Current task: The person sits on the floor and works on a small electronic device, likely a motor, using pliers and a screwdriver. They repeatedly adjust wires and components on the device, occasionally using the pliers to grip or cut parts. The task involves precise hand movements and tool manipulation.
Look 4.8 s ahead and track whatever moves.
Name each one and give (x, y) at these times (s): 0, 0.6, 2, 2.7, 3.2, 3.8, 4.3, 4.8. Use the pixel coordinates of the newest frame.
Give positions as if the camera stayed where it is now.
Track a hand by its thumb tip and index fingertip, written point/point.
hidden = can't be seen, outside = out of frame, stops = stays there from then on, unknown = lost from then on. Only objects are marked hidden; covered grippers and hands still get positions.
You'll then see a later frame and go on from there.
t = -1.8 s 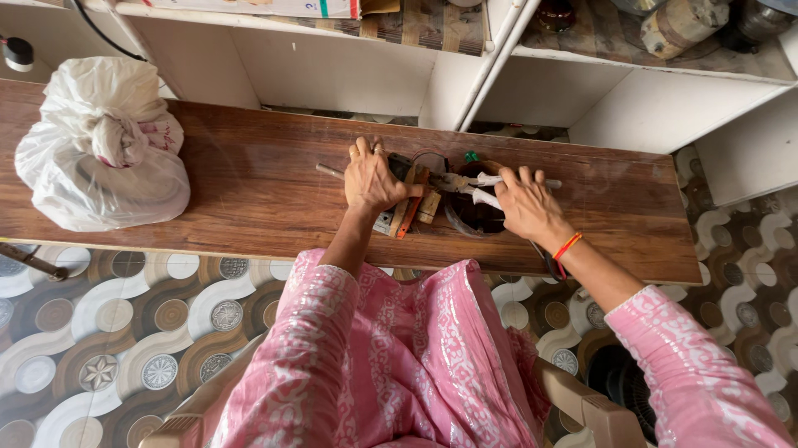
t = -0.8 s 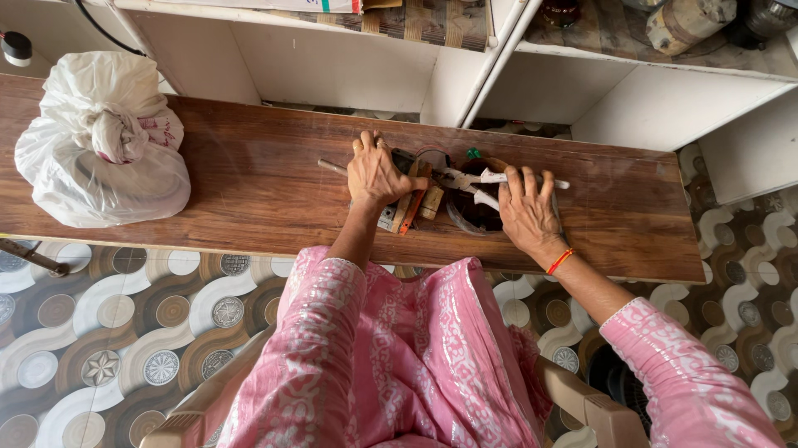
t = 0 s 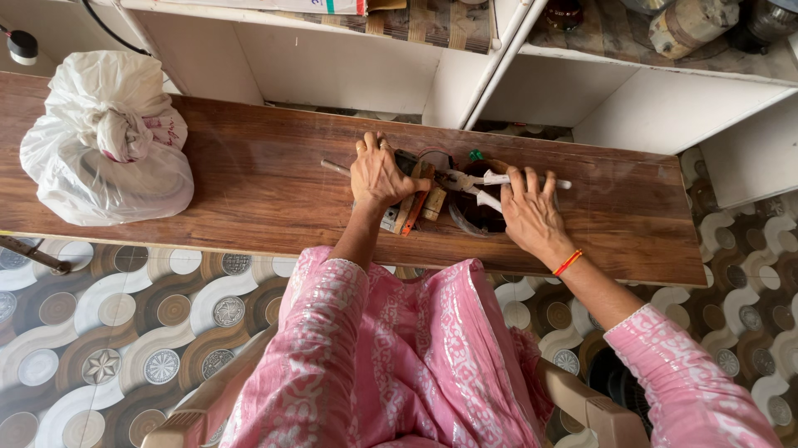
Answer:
left hand: (433, 187)/(378, 147) (434, 186)/(380, 141) (435, 187)/(381, 145) (433, 186)/(382, 149) (434, 186)/(388, 169) stops
right hand: (511, 204)/(512, 187) (520, 213)/(506, 214) (524, 217)/(516, 193) (521, 211)/(508, 206) (526, 213)/(518, 199) (510, 202)/(515, 188) (522, 209)/(506, 209) (531, 217)/(525, 203)

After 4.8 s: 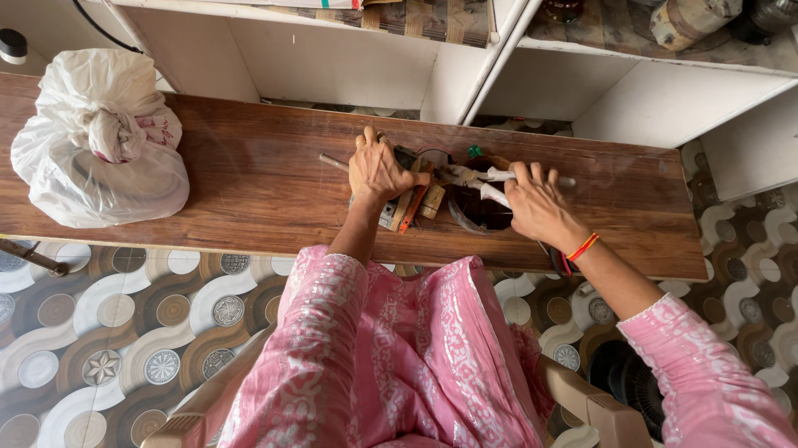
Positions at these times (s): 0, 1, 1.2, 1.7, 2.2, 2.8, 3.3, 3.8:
left hand: (433, 181)/(384, 165) (432, 182)/(381, 163) (431, 180)/(382, 166) (429, 180)/(380, 166) (429, 183)/(377, 156) (427, 178)/(377, 150) (431, 175)/(371, 138) (424, 156)/(373, 150)
right hand: (528, 214)/(522, 200) (517, 214)/(505, 213) (513, 216)/(499, 212) (476, 209)/(499, 195) (452, 174)/(455, 168) (442, 178)/(446, 170) (442, 171)/(446, 156) (437, 169)/(440, 162)

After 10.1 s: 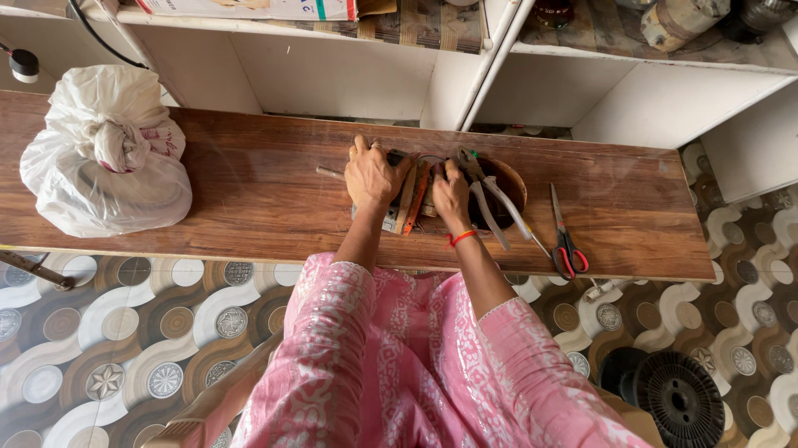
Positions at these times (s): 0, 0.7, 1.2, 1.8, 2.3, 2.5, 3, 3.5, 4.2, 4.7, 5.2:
right hand: (442, 178)/(443, 174) (439, 175)/(443, 164) (468, 189)/(484, 165) (493, 217)/(495, 214) (521, 205)/(513, 185) (511, 208)/(507, 186) (502, 196)/(501, 184) (505, 193)/(505, 184) (513, 205)/(501, 206) (507, 194)/(510, 179) (500, 197)/(506, 189)

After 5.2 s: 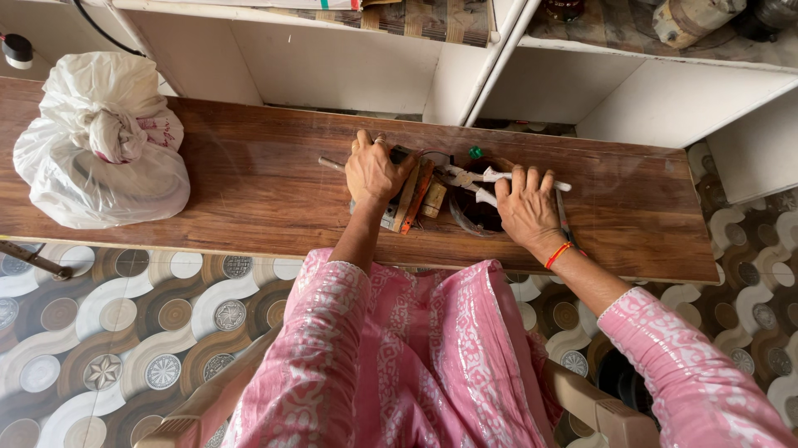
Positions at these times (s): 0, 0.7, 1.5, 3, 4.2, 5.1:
right hand: (505, 196)/(511, 188) (528, 192)/(517, 186) (509, 197)/(515, 190) (519, 212)/(509, 188) (513, 219)/(512, 200) (519, 202)/(517, 187)

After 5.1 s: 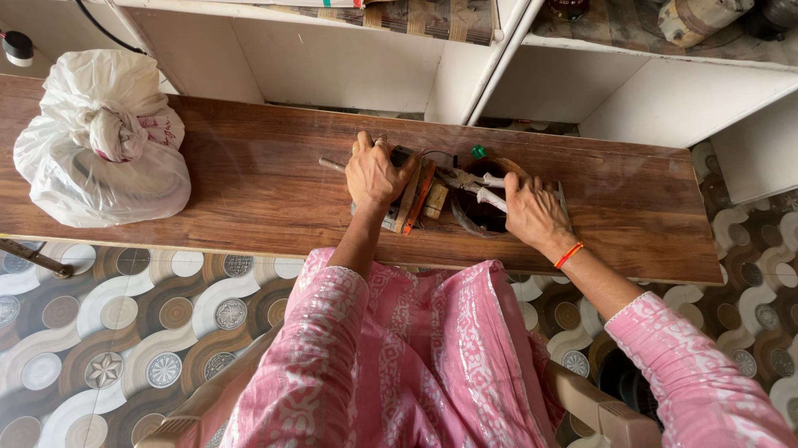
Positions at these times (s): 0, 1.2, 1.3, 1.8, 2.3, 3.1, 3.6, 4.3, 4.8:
white-handled pliers: (486, 188) (490, 186) (489, 187) (513, 170) (505, 175) stops
left hand: (419, 159)/(384, 156) (422, 154)/(391, 152) (422, 154)/(390, 155) (425, 154)/(381, 152) (423, 151)/(383, 152) (432, 149)/(389, 129) (438, 170)/(388, 156) (438, 159)/(389, 155) (436, 158)/(385, 156)
right hand: (519, 202)/(517, 187) (520, 203)/(512, 179) (521, 210)/(513, 179) (541, 203)/(543, 179) (505, 207)/(523, 184) (473, 200)/(473, 205) (471, 200)/(470, 203) (473, 207)/(474, 209) (475, 208)/(479, 207)

